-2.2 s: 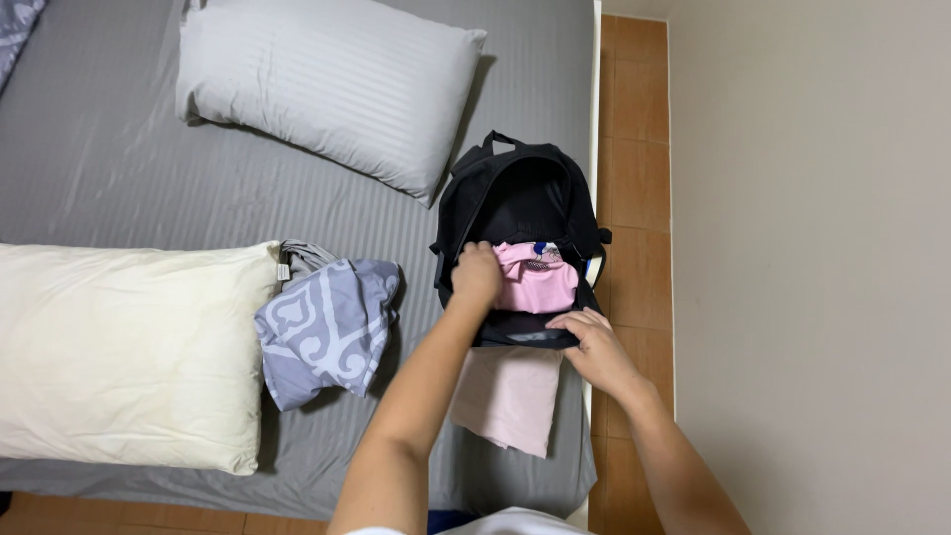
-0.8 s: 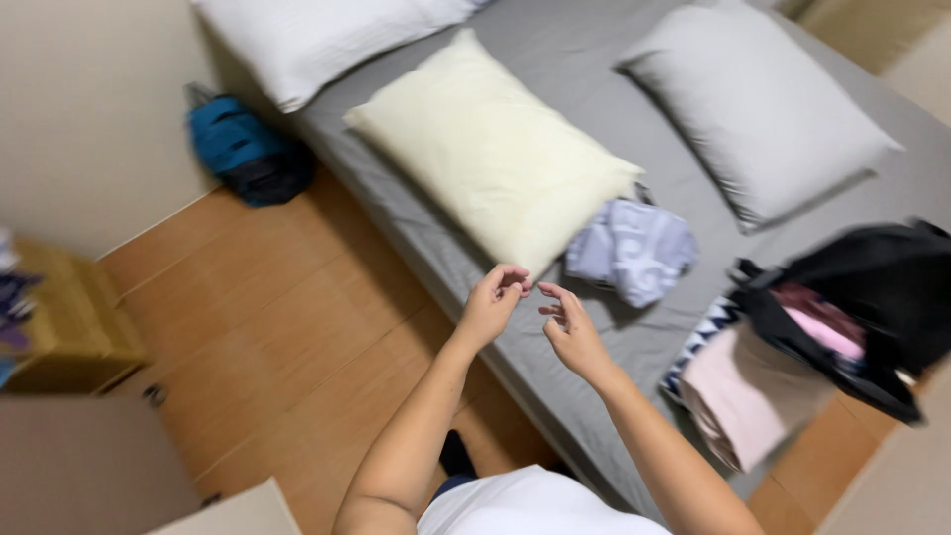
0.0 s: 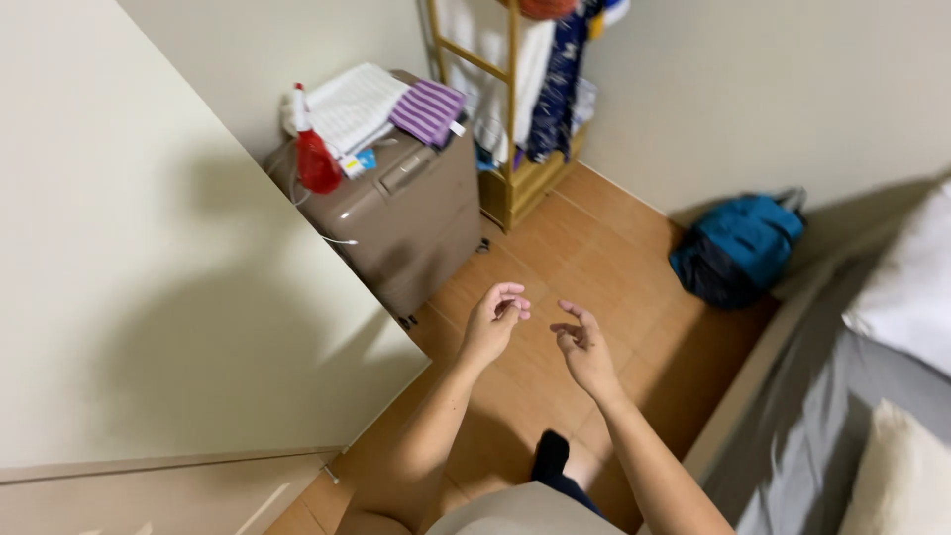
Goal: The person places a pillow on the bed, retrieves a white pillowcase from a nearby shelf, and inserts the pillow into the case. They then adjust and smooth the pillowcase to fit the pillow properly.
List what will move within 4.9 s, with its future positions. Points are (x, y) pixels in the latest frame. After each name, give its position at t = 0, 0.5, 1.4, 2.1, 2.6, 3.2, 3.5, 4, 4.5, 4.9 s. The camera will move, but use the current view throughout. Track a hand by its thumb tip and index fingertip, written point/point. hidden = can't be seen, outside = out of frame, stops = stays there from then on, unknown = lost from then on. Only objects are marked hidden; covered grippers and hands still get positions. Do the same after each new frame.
white striped pillowcase: (354, 104) (354, 104) (354, 104) (367, 83) (475, 131) (712, 277) (759, 408) (757, 443) (815, 445) (892, 417)
left hand: (517, 303)/(522, 290) (388, 218)/(387, 208) (367, 142)/(365, 135) (349, 118)/(371, 120) (446, 136)/(456, 124) (681, 307)/(684, 279) (745, 380)/(741, 380) (820, 376)/(831, 386) (900, 422)/(887, 437) outside
right hand: (562, 334)/(565, 303) (441, 223)/(432, 220) (371, 118)/(383, 123) (419, 82)/(414, 72) (550, 142)/(526, 129) (718, 300)/(710, 286) (786, 436)/(766, 404) (754, 526)/outside (906, 506)/(885, 501) outside

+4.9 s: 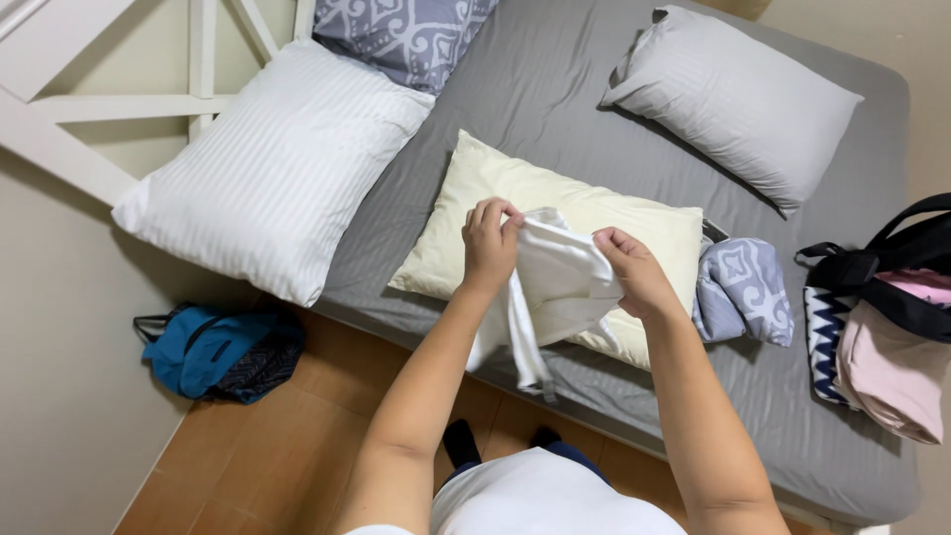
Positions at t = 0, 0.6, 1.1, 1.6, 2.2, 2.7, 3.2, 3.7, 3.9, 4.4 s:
white striped pillowcase: (550, 290) (579, 255) (595, 218) (599, 213) (583, 197) (565, 200) (579, 206) (580, 208) (584, 200) (585, 172)
left hand: (520, 215)/(514, 213) (582, 172)/(582, 170) (629, 242)/(626, 222) (610, 210)/(607, 208) (585, 195)/(595, 202) (592, 206)/(592, 209) (593, 199)/(591, 198) (588, 201)/(585, 212) (586, 189)/(591, 199) (525, 84)/(536, 82)
right hand: (599, 235)/(594, 245) (648, 243)/(659, 221) (677, 192)/(657, 188) (648, 229)/(640, 226) (614, 196)/(615, 193) (605, 203)/(602, 205) (605, 202)/(596, 205) (602, 208)/(596, 208) (608, 209)/(609, 196) (689, 189)/(684, 190)

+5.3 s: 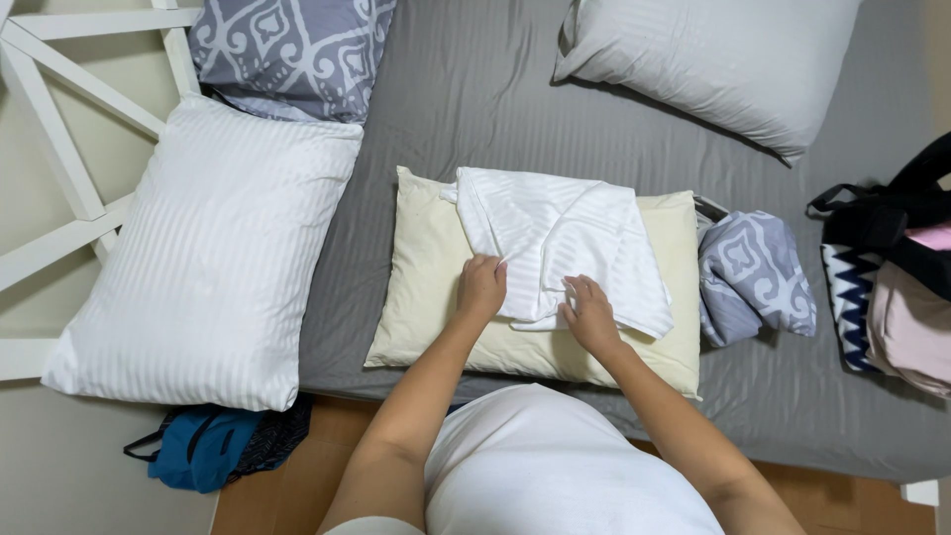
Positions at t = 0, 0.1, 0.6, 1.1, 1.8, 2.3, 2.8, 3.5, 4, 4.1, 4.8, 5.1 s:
white striped pillowcase: (562, 247) (566, 251) (572, 258) (567, 257) (554, 258) (544, 258) (554, 273) (546, 293) (547, 287) (543, 289) (546, 288) (549, 281)
left hand: (505, 266)/(500, 264) (511, 255)/(507, 252) (517, 272)/(513, 275) (474, 243)/(488, 235) (432, 255)/(442, 250) (517, 253)/(505, 238) (469, 237)/(470, 237) (533, 271)/(526, 255) (495, 203)/(506, 203) (492, 196)/(500, 201) (536, 253)/(506, 230) (492, 212)/(506, 209)
right hand: (561, 307)/(565, 280) (556, 299)/(562, 276) (539, 272)/(540, 282) (607, 266)/(593, 269) (582, 231)/(572, 224) (573, 242)/(541, 234) (645, 273)/(629, 261) (580, 243)/(575, 247) (607, 247)/(600, 254) (610, 260)/(605, 256) (583, 228)/(570, 216) (598, 235)/(581, 233)

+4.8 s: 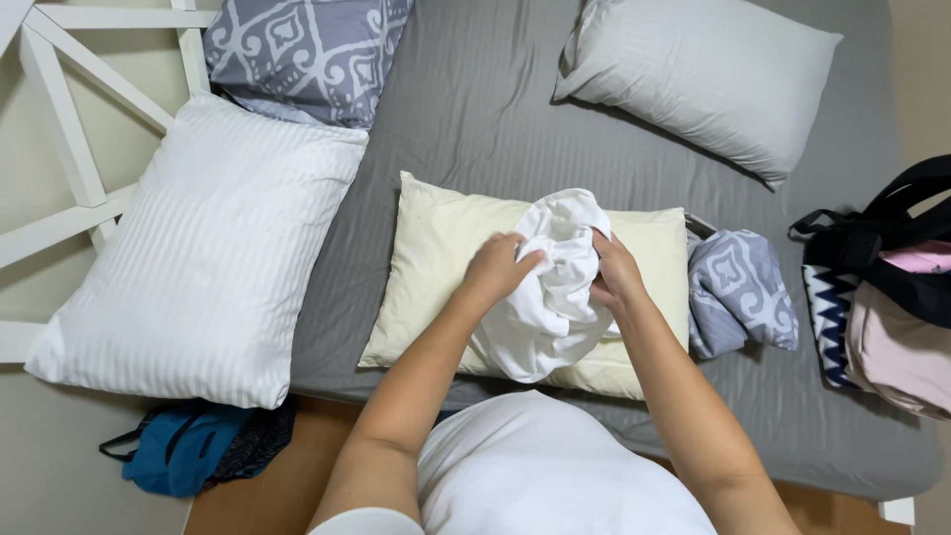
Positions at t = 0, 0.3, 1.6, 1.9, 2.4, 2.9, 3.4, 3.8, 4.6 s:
white striped pillowcase: (553, 288) (554, 283) (540, 273) (536, 273) (518, 271) (519, 297) (503, 267) (520, 271) (524, 270)
left hand: (544, 254)/(516, 231) (502, 213)/(516, 211) (488, 218)/(499, 212) (486, 211)/(503, 208) (442, 202)/(457, 189) (500, 236)/(520, 223) (412, 203)/(412, 204) (541, 234)/(538, 235) (489, 195)/(479, 187)
right hand: (590, 232)/(576, 221) (602, 241)/(585, 239) (600, 243)/(592, 226) (618, 236)/(634, 209) (551, 294)/(548, 284) (528, 273)/(532, 258) (594, 225)/(594, 209) (594, 223)/(600, 214) (594, 225)/(579, 217)

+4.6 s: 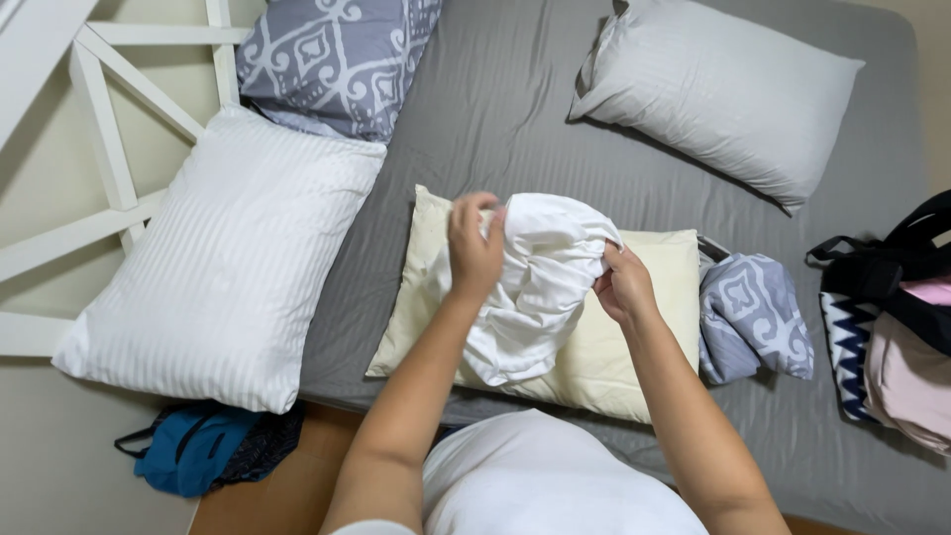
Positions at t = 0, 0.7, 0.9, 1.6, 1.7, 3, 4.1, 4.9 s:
white striped pillowcase: (535, 282) (543, 293) (530, 308) (530, 295) (538, 293) (547, 284) (556, 286) (527, 300)
left hand: (502, 207)/(493, 199) (547, 227)/(549, 231) (567, 246)/(568, 243) (518, 220)/(515, 221) (533, 224)/(531, 226) (529, 207)/(544, 212) (531, 221)/(550, 218) (511, 225)/(523, 229)
right hand: (608, 241)/(593, 232) (628, 240)/(640, 216) (580, 265)/(574, 263) (595, 237)/(599, 231) (610, 219)/(623, 208) (553, 277)/(565, 264) (641, 233)/(637, 227) (548, 271)/(534, 271)

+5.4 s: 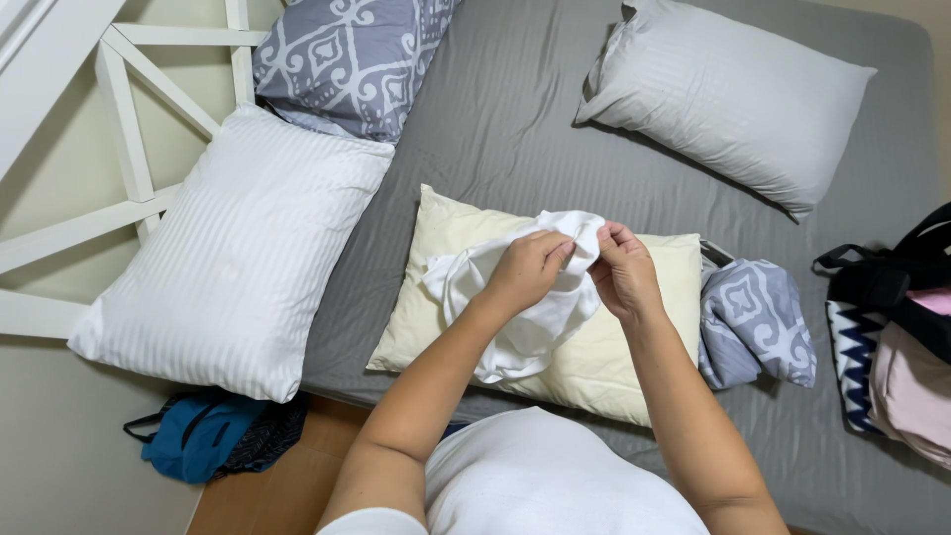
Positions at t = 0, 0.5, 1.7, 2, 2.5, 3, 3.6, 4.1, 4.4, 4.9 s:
white striped pillowcase: (526, 303) (608, 285) (486, 223) (485, 254) (475, 203) (522, 233) (569, 271) (531, 284) (523, 292) (546, 292)
left hand: (570, 247)/(571, 246) (643, 205)/(660, 214) (419, 158)/(406, 137) (505, 303)/(496, 308) (495, 244)/(498, 224) (445, 224)/(458, 209) (506, 329)/(502, 324) (535, 384)/(524, 375) (605, 381)/(587, 352) (614, 296)/(623, 287)
right hand: (602, 229)/(598, 227) (594, 275)/(597, 241) (535, 200)/(541, 173) (552, 295)/(579, 304) (530, 244)/(526, 207) (568, 202)/(603, 172) (740, 240)/(755, 225) (648, 319)/(644, 310) (627, 351)/(632, 324) (641, 328)/(635, 324)

